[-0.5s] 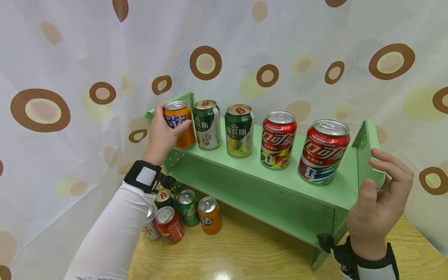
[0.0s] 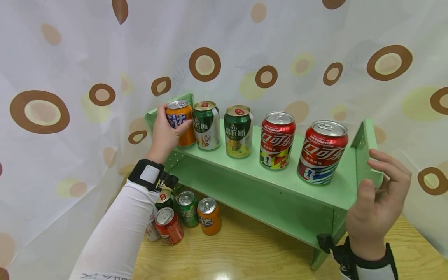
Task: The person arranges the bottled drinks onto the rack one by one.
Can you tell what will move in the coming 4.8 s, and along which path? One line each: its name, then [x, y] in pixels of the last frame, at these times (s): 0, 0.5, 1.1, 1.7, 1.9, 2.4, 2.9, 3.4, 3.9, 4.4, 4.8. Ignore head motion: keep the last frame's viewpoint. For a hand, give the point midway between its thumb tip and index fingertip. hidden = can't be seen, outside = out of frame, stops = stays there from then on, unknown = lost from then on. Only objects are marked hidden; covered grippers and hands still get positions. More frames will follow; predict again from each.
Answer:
left hand: [189, 114] [189, 112] [189, 112] [189, 111] [188, 111] [182, 115] [176, 137] [202, 173] [219, 191] [224, 197] [223, 198]

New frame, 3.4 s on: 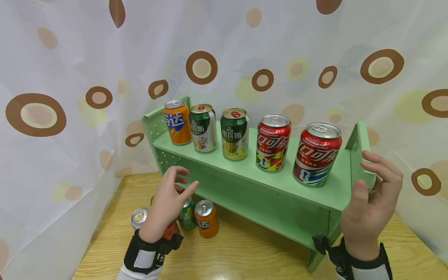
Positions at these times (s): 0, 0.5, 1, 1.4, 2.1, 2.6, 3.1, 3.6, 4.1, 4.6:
orange Fanta can: [206, 219] [206, 219] [206, 219] [206, 219] [209, 217] [209, 217] [209, 218] [210, 219] [213, 210] [224, 200]
left hand: [199, 175] [216, 193] [221, 199] [220, 200] [217, 207] [215, 212] [216, 213] [219, 214] [222, 204] [231, 195]

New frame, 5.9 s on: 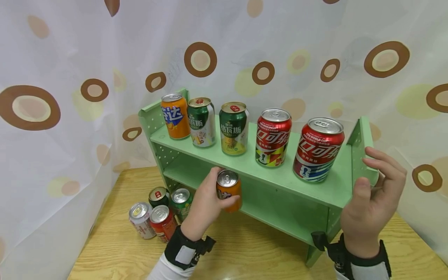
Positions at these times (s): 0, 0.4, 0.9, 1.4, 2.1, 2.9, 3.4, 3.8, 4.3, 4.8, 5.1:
orange Fanta can: [229, 191] [229, 190] [229, 189] [233, 187] [235, 183] [236, 183] [236, 184] [241, 186] [253, 189] [267, 194] [275, 197]
left hand: [237, 182] [237, 179] [238, 178] [241, 175] [243, 174] [238, 181] [238, 182] [242, 183] [255, 187] [267, 190] [274, 192]

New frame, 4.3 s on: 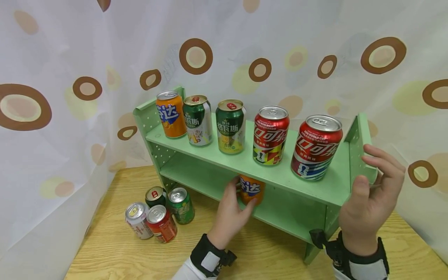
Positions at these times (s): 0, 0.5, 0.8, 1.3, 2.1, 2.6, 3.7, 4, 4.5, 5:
orange Fanta can: [251, 188] [265, 193] [273, 196] [282, 198] [295, 202] stops
left hand: [253, 185] [265, 188] [272, 190] [281, 192] [295, 196] [293, 196] [215, 184] [193, 187] [176, 199] [169, 210]

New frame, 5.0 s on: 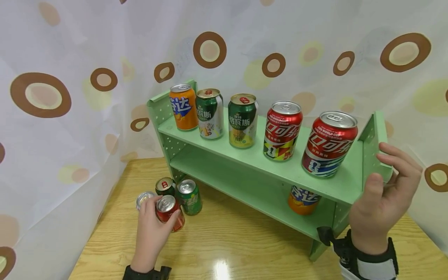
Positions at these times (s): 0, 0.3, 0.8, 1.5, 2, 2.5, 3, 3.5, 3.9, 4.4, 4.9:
red Coca-Cola can: [170, 213] [171, 213] [170, 213] [170, 212] [171, 213] [172, 213] [168, 212] [176, 203] [195, 195] [216, 185] [227, 179]
left hand: [178, 201] [177, 203] [176, 207] [175, 205] [177, 207] [180, 210] [176, 206] [184, 194] [202, 187] [222, 177] [232, 172]

